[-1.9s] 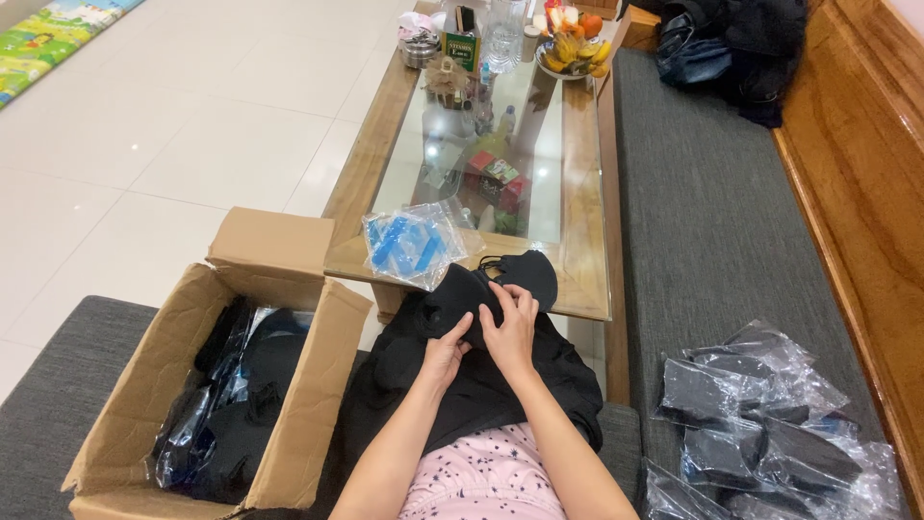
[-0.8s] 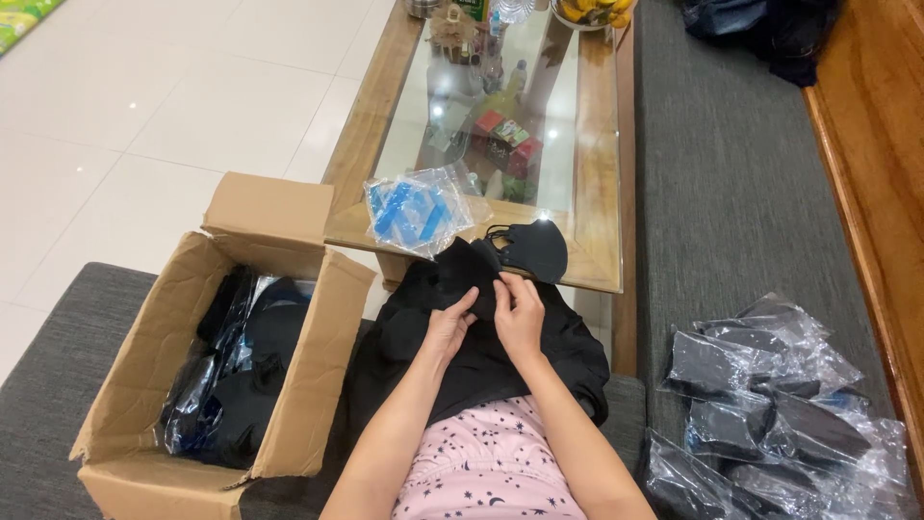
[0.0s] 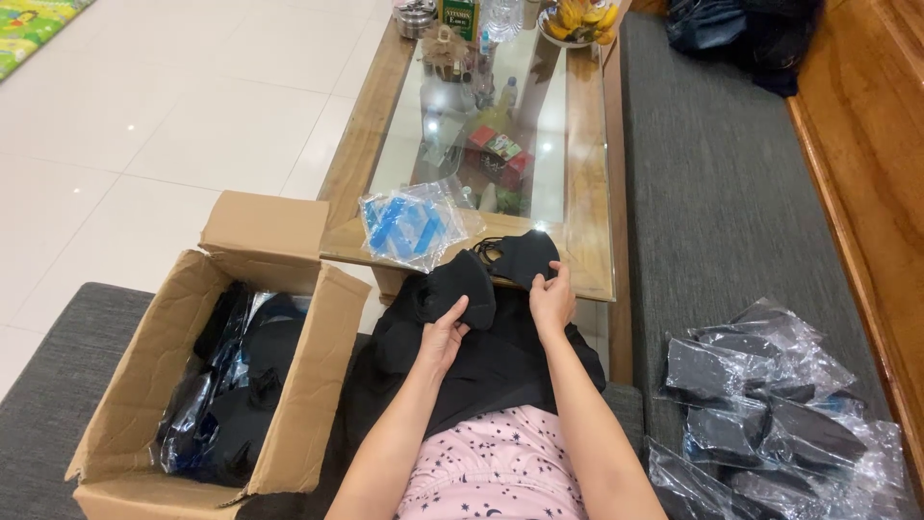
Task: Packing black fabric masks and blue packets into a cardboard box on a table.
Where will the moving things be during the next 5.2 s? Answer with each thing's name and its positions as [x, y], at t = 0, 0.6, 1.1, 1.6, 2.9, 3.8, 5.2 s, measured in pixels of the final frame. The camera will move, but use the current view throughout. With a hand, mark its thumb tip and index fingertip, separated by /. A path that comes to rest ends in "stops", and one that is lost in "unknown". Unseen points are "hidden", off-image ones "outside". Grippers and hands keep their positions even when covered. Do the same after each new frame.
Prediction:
right hand: [542, 277]/[551, 267] [477, 305]/[492, 274] [474, 288]/[492, 250] [471, 270]/[474, 260] [537, 273]/[539, 270] [539, 279]/[550, 265] [473, 272]/[472, 255]

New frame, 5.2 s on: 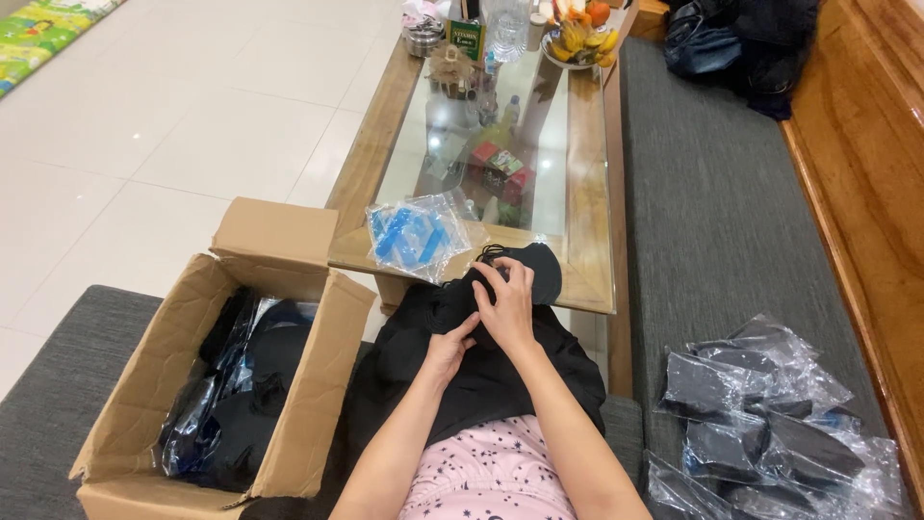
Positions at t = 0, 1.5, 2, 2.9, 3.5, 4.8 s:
black fabric mask: hidden [485, 275] [531, 269] stops
right hand: [476, 282]/[476, 265] [516, 287]/[518, 279] [546, 291]/[556, 287] [532, 286]/[548, 271] [488, 316]/[502, 280] [479, 304]/[480, 297]

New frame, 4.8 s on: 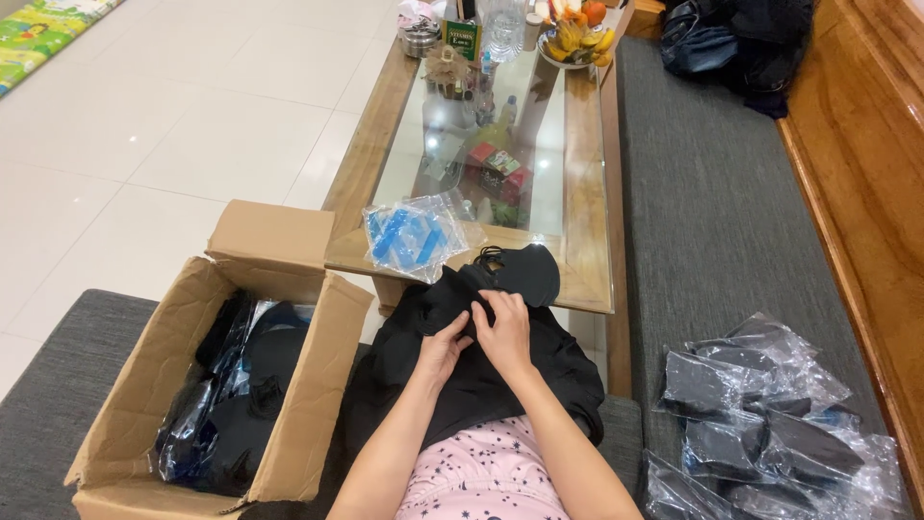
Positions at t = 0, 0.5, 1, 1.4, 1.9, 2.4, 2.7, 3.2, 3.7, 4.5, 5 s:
black fabric mask: [459, 290] [468, 291] [529, 271] [529, 268] [529, 269] [535, 273] [535, 273] [535, 273] [535, 273] hidden hidden
black fabric mask: hidden hidden hidden hidden hidden hidden hidden hidden [463, 290] [528, 267] [530, 270]
right hand: [475, 302]/[477, 295] [492, 302]/[491, 296] [541, 289]/[548, 283] [543, 290]/[547, 278] [541, 289]/[546, 277] [488, 277]/[491, 258] [473, 280]/[476, 264] [469, 285]/[473, 282] [474, 310]/[475, 303] [537, 284]/[539, 281] [538, 287]/[548, 274]

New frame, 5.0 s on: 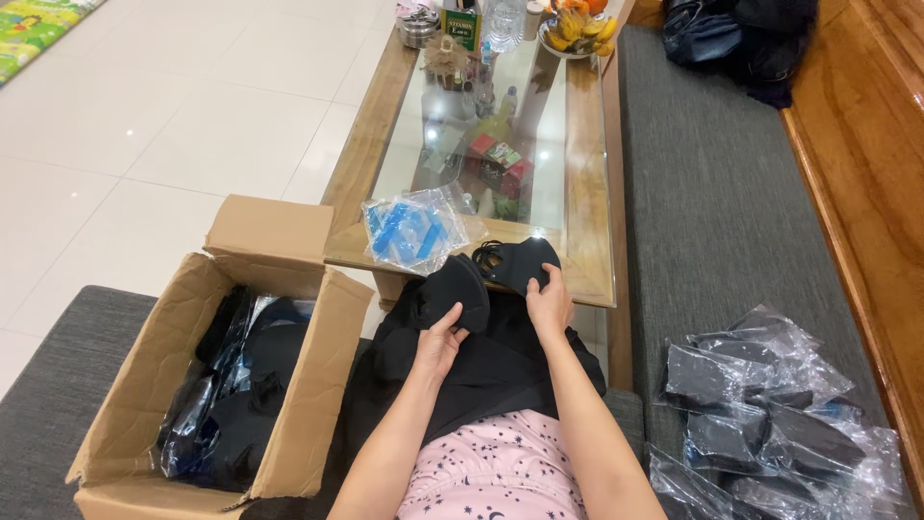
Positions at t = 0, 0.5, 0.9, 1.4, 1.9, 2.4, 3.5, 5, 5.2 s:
black fabric mask: hidden hidden hidden hidden hidden [457, 285] [522, 261] [530, 265] [530, 265]
left hand: [460, 307]/[450, 296] [460, 305]/[453, 293] [476, 314]/[463, 298] [478, 313]/[460, 294] [480, 314]/[461, 294] [468, 307]/[456, 295] [463, 305]/[451, 298] [477, 312]/[459, 293] [478, 312]/[459, 293]
right hand: [535, 280]/[545, 267] [500, 282]/[516, 265] [483, 308]/[498, 273] [474, 279]/[487, 247] [471, 280]/[473, 275] [477, 301]/[478, 294] [534, 276]/[548, 267] [472, 273]/[472, 258] [471, 274]/[472, 271]

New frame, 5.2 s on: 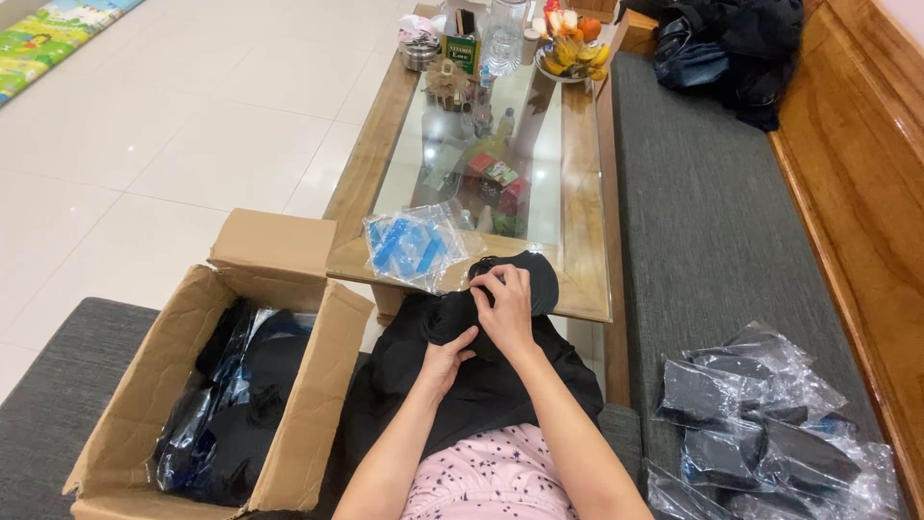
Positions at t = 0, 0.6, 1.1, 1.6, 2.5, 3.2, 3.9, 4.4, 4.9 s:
black fabric mask: hidden [461, 302] [515, 272] [521, 280] [529, 283] [529, 283] hidden hidden hidden
black fabric mask: hidden hidden hidden hidden hidden [457, 306] [519, 278] [518, 277] [526, 280]
left hand: [479, 328]/[459, 308] [471, 327]/[456, 310] [458, 323]/[447, 315] [464, 324]/[453, 314] [478, 330]/[458, 311] [469, 327]/[456, 311] stops
right hand: [473, 289]/[474, 286] [483, 313]/[483, 309] [524, 287]/[525, 285] [537, 293]/[553, 279] [470, 297]/[473, 295] [481, 309]/[480, 304] [529, 289]/[539, 286] [534, 288]/[542, 289] [487, 295]/[499, 282]

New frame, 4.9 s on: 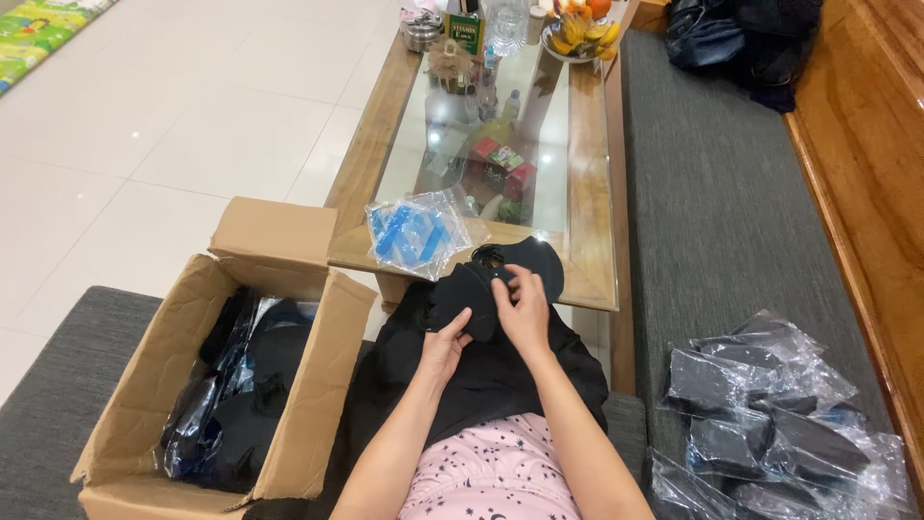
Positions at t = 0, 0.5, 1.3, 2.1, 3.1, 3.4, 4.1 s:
black fabric mask: hidden hidden [462, 287] [525, 264] [528, 266] [537, 267] [537, 267]
right hand: [495, 283]/[506, 270] [474, 284]/[473, 268] [471, 309]/[472, 302] [537, 276]/[541, 275] [539, 279]/[547, 269] [493, 291]/[506, 270] [480, 287]/[484, 258]

